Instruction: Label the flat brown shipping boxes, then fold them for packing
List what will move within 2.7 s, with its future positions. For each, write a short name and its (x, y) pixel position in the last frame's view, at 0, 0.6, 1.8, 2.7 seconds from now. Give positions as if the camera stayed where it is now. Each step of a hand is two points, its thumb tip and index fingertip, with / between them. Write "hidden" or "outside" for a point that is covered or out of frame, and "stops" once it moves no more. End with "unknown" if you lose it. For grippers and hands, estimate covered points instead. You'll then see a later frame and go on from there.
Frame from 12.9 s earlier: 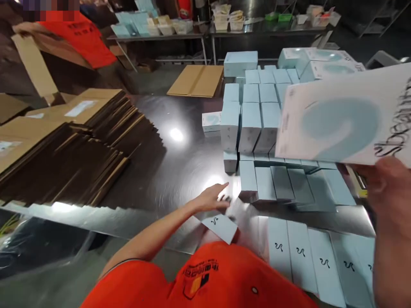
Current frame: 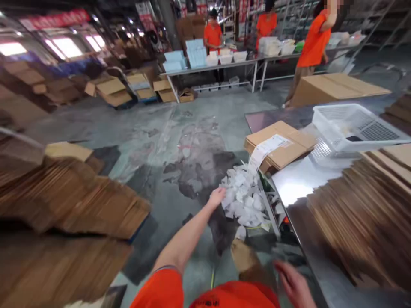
strip of shipping labels: (265, 151) (260, 153) (272, 140) (264, 145)
flat brown shipping box: (281, 142) (281, 142) hidden outside
left hand: (237, 176)/(237, 176) (261, 156)/(259, 161) (270, 142)/(266, 149) (260, 147)/(261, 148)
right hand: (284, 266)/(276, 261) (272, 137)/(277, 133) unknown

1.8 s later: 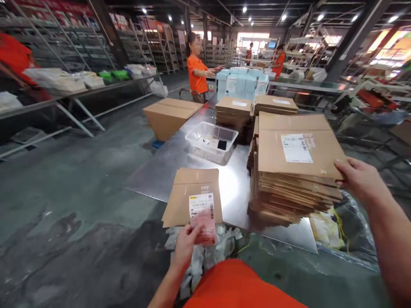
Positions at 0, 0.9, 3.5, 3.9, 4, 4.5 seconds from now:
strip of shipping labels: (202, 218) (197, 224) (266, 176) (276, 187) (274, 189) (243, 216)
tall stack of flat brown boxes: (292, 195) (292, 195) (252, 162) (261, 149) stops
flat brown shipping box: hidden (271, 157) (271, 132) (278, 118) stops
left hand: (203, 223)/(202, 224) (194, 227)/(193, 223) (265, 165)/(264, 167) (269, 163)/(265, 166) (266, 168)/(262, 172) (237, 210)/(234, 221)

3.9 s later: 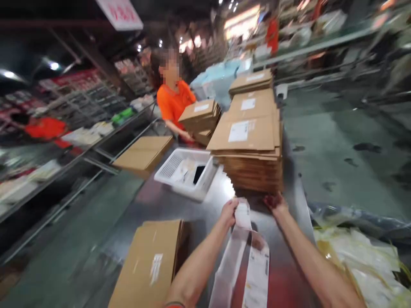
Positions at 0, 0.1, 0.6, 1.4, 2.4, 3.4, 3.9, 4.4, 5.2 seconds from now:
strip of shipping labels: (247, 252) (237, 267) outside outside outside outside outside outside outside
flat brown shipping box: (148, 261) (148, 261) (148, 261) (148, 261) (213, 244) (210, 258) (210, 258) hidden hidden
flat brown shipping box: hidden hidden hidden hidden (138, 266) (138, 266) (147, 263) (220, 252) (207, 255)
left hand: (243, 200)/(238, 205) (232, 217)/(228, 222) outside outside outside outside outside/(106, 307) outside outside
right hand: (269, 186)/(265, 190) (249, 196)/(248, 199) outside (137, 254)/(142, 241) (223, 265)/(234, 249) (144, 254)/(151, 236) (153, 273)/(164, 253) (231, 259)/(243, 247) (118, 292)/(128, 294)

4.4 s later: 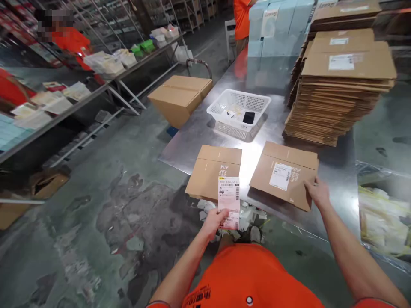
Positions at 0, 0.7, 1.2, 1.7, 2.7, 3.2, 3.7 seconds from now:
strip of shipping labels: (229, 202) (207, 198) (189, 190) (221, 197) (205, 203) (189, 187) (224, 192)
flat brown shipping box: (215, 171) (215, 171) (215, 171) (231, 171) (267, 172) (267, 172) hidden
flat brown shipping box: hidden hidden hidden (213, 170) (213, 170) (213, 170) (279, 169)
left hand: (232, 209)/(231, 213) (205, 197)/(202, 205) (186, 196)/(188, 196) (220, 204)/(221, 208) (204, 211)/(202, 217) (187, 191)/(189, 190) (220, 201)/(222, 204)
right hand: (303, 176)/(309, 173) (209, 178)/(213, 182) (201, 183)/(202, 172) unknown

